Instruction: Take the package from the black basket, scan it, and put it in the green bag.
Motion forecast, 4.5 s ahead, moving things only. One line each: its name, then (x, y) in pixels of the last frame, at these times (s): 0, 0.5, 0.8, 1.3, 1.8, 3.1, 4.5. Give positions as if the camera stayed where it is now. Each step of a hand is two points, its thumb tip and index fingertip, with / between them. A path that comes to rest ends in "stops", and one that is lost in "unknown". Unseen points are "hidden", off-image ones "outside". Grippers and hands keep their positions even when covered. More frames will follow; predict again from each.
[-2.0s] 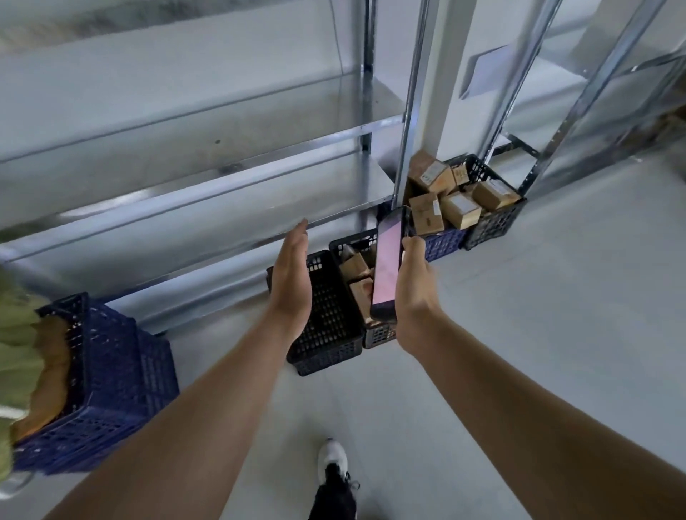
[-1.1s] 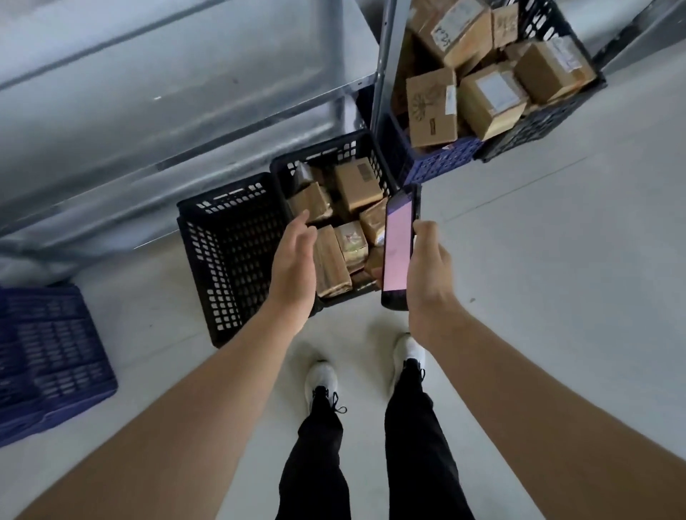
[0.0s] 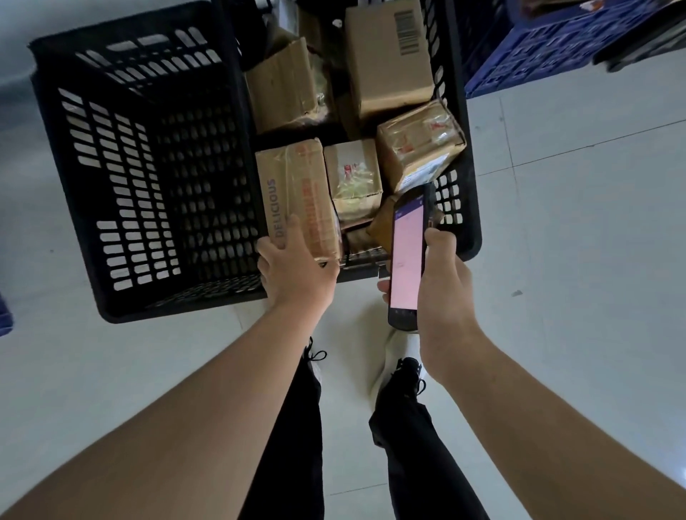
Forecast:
black handheld scanner with pink screen: (408, 258) (428, 259) (419, 259) (402, 280) hidden hidden hidden
cardboard box printed DELICIOUS: (298, 202) (297, 189) (288, 194) (209, 152) hidden hidden hidden
left hand: (334, 260)/(289, 217) (345, 234)/(268, 190) (324, 235)/(240, 212) (221, 255)/(169, 225) unknown
right hand: (426, 236)/(395, 249) (450, 240)/(419, 261) (442, 236)/(404, 250) (439, 251)/(391, 284) unknown

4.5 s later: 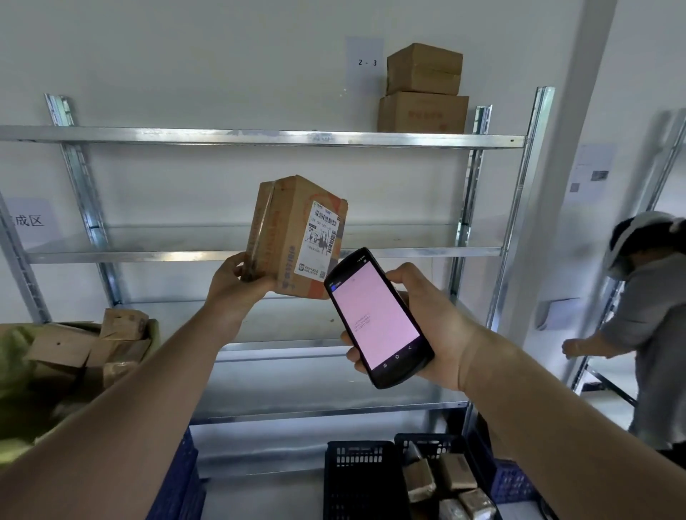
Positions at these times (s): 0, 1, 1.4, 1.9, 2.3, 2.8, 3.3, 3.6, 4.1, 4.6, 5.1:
black handheld scanner with pink screen: (376, 317) (205, 299) (130, 298) (41, 319) (80, 333) (97, 330) (101, 331) (105, 332) (106, 331) (99, 342) (185, 418)
cardboard box printed DELICIOUS: (297, 237) (153, 298) (37, 312) outside (41, 396) (61, 419) (62, 418) (54, 409) (40, 414) stops
left hand: (290, 281)/(267, 258) (158, 323)/(127, 325) (46, 334)/(22, 341) outside (13, 425)/outside (15, 459)/(27, 411) (52, 420)/(35, 408) (53, 394)/(44, 396) (39, 349)/(50, 353) (44, 338)/(65, 346) (141, 389)/(167, 387)
right hand: (384, 273)/(350, 307) (222, 282)/(195, 296) (140, 278)/(122, 294) (44, 297)/(40, 314) (88, 316)/(77, 330) (110, 318)/(91, 329) (109, 316)/(98, 325) (115, 319)/(98, 327) (119, 316)/(104, 329) (103, 323)/(106, 336) (202, 404)/(188, 407)

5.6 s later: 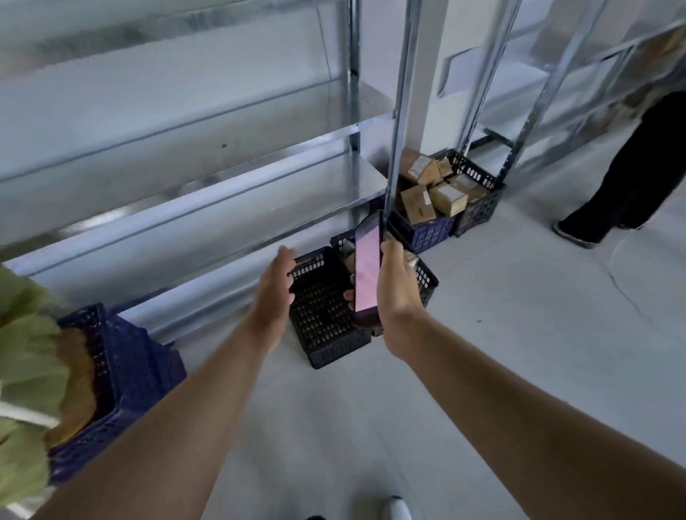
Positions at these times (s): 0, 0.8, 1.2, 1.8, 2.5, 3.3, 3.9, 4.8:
black handheld scanner with pink screen: (368, 269) (440, 207) (434, 225) (428, 254) (422, 276) (424, 224) (475, 108) outside
small taped box with handwritten numbers: hidden (391, 275) (391, 275) (391, 275) (390, 278) (389, 231) (408, 128) outside
left hand: (283, 248)/(296, 249) (389, 194)/(395, 200) (399, 208)/(397, 217) (397, 249)/(402, 250) (400, 274)/(378, 264) (385, 221)/(384, 228) (394, 112)/(407, 118) outside
right hand: (380, 246)/(356, 265) (450, 195)/(440, 207) (441, 217)/(431, 229) (433, 247)/(426, 257) (427, 269)/(421, 278) (429, 216)/(423, 228) (486, 93)/(467, 101) outside

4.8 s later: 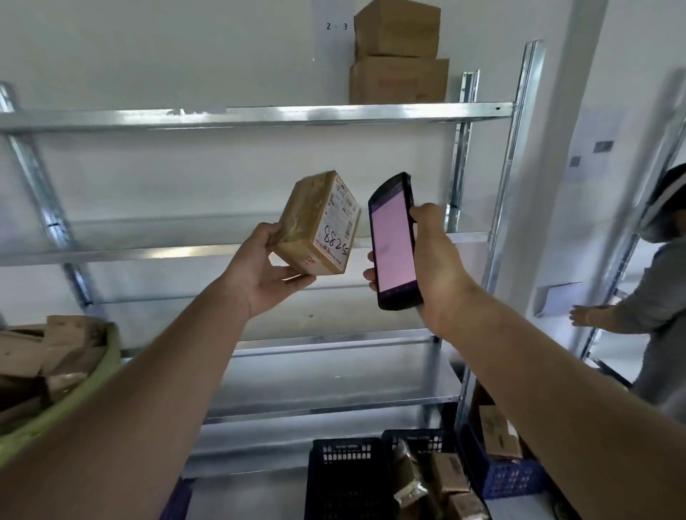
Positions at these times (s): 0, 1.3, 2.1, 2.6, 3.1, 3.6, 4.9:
black handheld scanner with pink screen: (393, 241) (350, 295) (347, 307) (344, 304) (305, 253) (205, 291) (20, 351)
small taped box with handwritten numbers: (316, 223) (257, 224) (245, 224) (248, 229) (222, 238) (111, 302) outside
left hand: (286, 229)/(297, 235) (223, 220)/(233, 228) (219, 221)/(225, 228) (222, 224)/(228, 230) (212, 239)/(220, 250) (93, 307)/(107, 317) outside
right hand: (410, 215)/(378, 235) (343, 253)/(322, 302) (339, 260)/(316, 312) (336, 259)/(314, 308) (324, 228)/(288, 239) (225, 269)/(194, 280) (28, 333)/(16, 346)

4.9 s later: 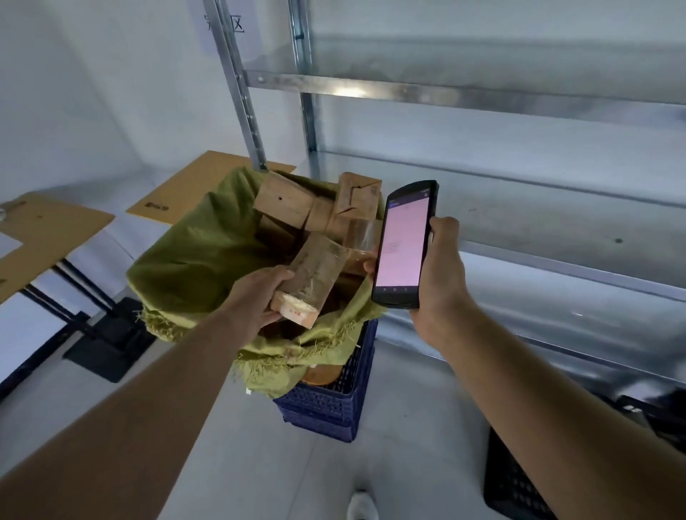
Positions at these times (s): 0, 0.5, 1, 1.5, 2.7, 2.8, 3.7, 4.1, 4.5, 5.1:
black handheld scanner with pink screen: (404, 244) (403, 246) (392, 276) (530, 403) outside outside outside outside outside outside
small taped box with handwritten numbers: (311, 279) (321, 300) (314, 306) (314, 306) hidden hidden hidden hidden hidden hidden
left hand: (292, 276)/(293, 275) (309, 296)/(310, 297) (321, 256)/(329, 262) (448, 300)/(458, 293) outside outside outside outside outside outside
right hand: (427, 222)/(389, 232) (423, 232)/(395, 238) (408, 257)/(396, 264) (576, 411)/(528, 384) outside outside outside outside outside outside

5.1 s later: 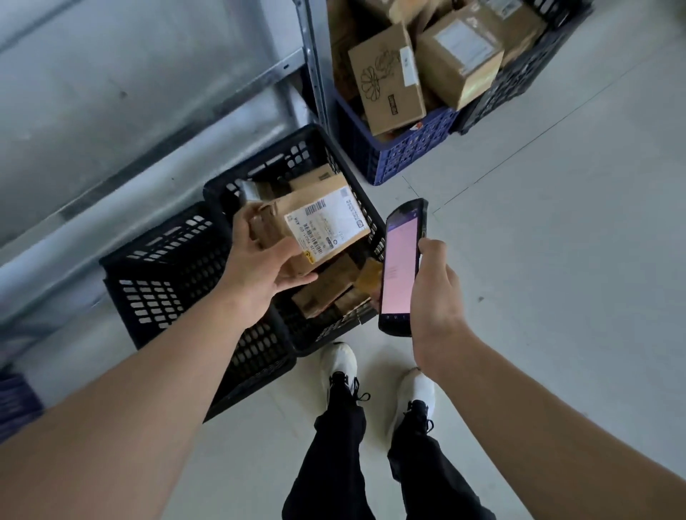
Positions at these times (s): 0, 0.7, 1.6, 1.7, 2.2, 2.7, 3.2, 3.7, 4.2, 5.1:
small taped box with white and yellow label: (315, 223) outside hidden hidden hidden hidden hidden hidden hidden hidden

